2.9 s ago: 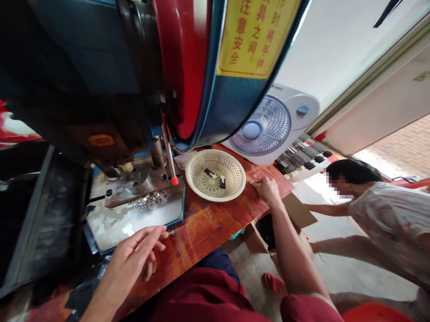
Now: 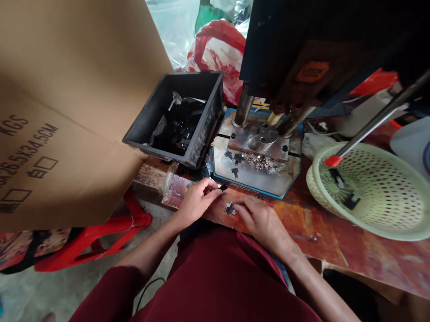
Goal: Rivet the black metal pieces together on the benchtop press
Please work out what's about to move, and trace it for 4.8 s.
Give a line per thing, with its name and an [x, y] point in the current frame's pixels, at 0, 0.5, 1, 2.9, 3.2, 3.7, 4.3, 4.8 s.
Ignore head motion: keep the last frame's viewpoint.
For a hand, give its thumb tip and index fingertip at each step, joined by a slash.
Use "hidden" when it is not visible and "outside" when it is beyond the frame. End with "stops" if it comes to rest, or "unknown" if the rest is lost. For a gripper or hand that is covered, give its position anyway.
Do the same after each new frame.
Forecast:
flat black metal strip: [221, 188] [243, 188] [251, 187] hidden hidden hidden hidden hidden
flat black metal strip: hidden hidden hidden [218, 189] [212, 192] [213, 190] [223, 192] [232, 184]
left hand: [221, 190]/[219, 191] [244, 186]/[240, 192] [251, 184]/[249, 190] [219, 186]/[216, 192] [210, 199]/[209, 203] [209, 192]/[207, 189] [224, 185]/[216, 195] [229, 185]/[225, 189]
right hand: [236, 204]/[233, 206] [254, 187]/[251, 200] [262, 178]/[258, 187] [344, 245]/[332, 239] [235, 211]/[236, 210] [230, 201]/[229, 202] [230, 189]/[232, 199] [239, 182]/[240, 195]

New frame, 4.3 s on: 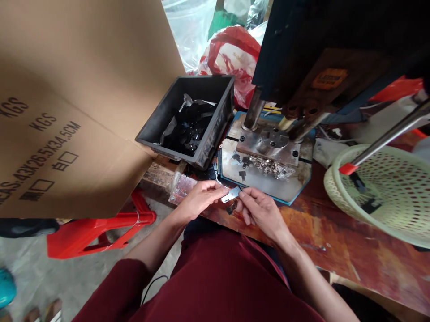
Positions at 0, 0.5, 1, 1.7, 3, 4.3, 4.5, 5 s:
flat black metal strip: [230, 194] [240, 187] [244, 184] [263, 172] [242, 173] [248, 168] [255, 165] [272, 139]
left hand: [232, 188]/[223, 197] [237, 187]/[233, 192] [240, 184]/[238, 189] [264, 167]/[258, 172] [241, 167]/[236, 173] [243, 161]/[242, 169] [253, 156]/[251, 164] [269, 131]/[266, 133]
right hand: [238, 191]/[239, 202] [247, 186]/[247, 199] [267, 183]/[259, 178] [275, 176]/[270, 167] [282, 142]/[280, 144] [288, 147]/[285, 146] [269, 168]/[265, 159] [283, 142]/[281, 137]

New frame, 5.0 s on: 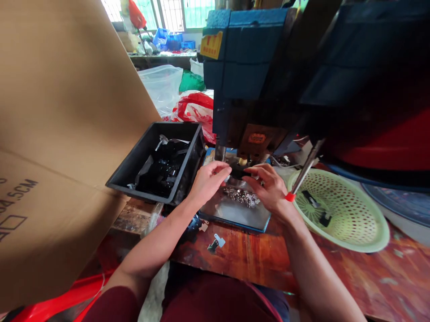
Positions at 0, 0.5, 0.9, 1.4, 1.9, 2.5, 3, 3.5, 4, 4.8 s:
small T-shaped metal piece: [220, 241] [220, 241] [220, 241] [220, 241] [220, 241] [220, 224] [221, 208] [214, 199] [214, 195] [228, 192]
left hand: [232, 169]/[231, 170] [232, 167]/[233, 166] [232, 168]/[234, 167] [223, 180]/[225, 179] [218, 246]/[217, 243] [216, 237]/[214, 242] [223, 200]/[222, 199] [215, 197]/[212, 197] [217, 194]/[216, 189] [231, 197]/[228, 193]
right hand: [244, 177]/[243, 172] [244, 172]/[242, 168] [244, 175]/[239, 170] [265, 186]/[261, 175] [260, 215]/[256, 208] [253, 222]/[254, 217] [249, 206]/[244, 205] [241, 170]/[239, 173] [242, 175]/[238, 174] [233, 189]/[233, 195]

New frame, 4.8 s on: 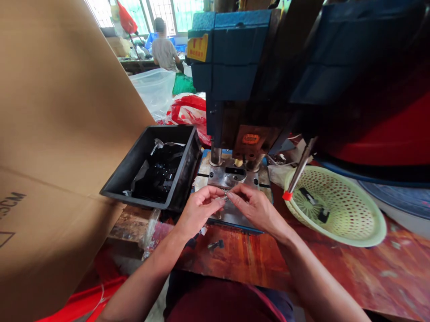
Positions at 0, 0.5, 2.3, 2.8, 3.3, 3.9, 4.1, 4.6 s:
small T-shaped metal piece: [226, 194] [236, 181] hidden hidden hidden hidden hidden hidden
left hand: [228, 200]/[225, 195] [233, 185]/[234, 178] [225, 169]/[231, 165] [205, 209]/[210, 206] [218, 239]/[222, 241] [233, 235]/[235, 251] [233, 239]/[239, 248] [218, 245]/[216, 246]
right hand: [230, 191]/[231, 196] [241, 174]/[243, 185] [295, 181]/[275, 182] [277, 174]/[266, 176] [239, 172]/[243, 172] [231, 243]/[224, 233] [246, 238]/[240, 228] [246, 206]/[245, 206]

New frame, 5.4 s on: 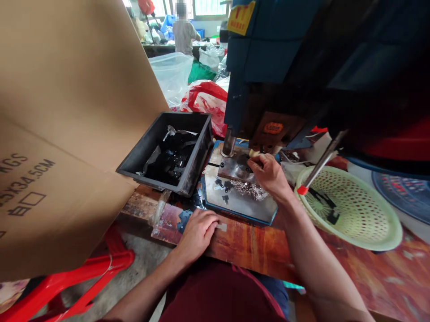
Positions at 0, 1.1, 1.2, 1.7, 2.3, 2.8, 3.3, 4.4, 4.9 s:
stack of black metal strips: hidden hidden hidden hidden hidden [162, 139] [165, 198] [188, 209] hidden
left hand: [216, 221]/[221, 220] [182, 177]/[179, 160] [182, 177]/[179, 160] [178, 181]/[185, 174] [174, 178]/[180, 172] [164, 143]/[160, 142] [168, 195]/[162, 195] [186, 210]/[181, 207] [211, 216]/[209, 224]
right hand: [249, 161]/[249, 164] [252, 191]/[252, 190] [250, 194]/[249, 193] [203, 231]/[202, 234] [196, 227]/[195, 229] [198, 241]/[190, 228] [222, 236]/[217, 228] [218, 230]/[222, 234] [224, 224]/[226, 227]

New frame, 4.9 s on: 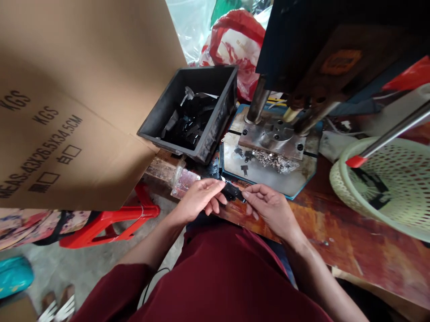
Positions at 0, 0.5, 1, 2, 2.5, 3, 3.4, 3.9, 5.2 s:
flat black metal strip: [232, 191] [256, 184] [261, 179] [278, 143] [275, 127] stops
left hand: [229, 182]/[226, 190] [252, 180]/[249, 175] [259, 174]/[257, 169] [273, 135]/[273, 136] [268, 124]/[272, 121] [269, 126]/[274, 124] [244, 141]/[247, 140] [246, 164]/[250, 155] [247, 169]/[250, 170]
right hand: [242, 191]/[243, 195] [267, 194]/[269, 186] [275, 185]/[274, 176] [288, 146]/[284, 139] [287, 128]/[282, 124] [284, 134]/[281, 125] [308, 160]/[304, 150] [291, 179]/[284, 170] [291, 126]/[285, 129]

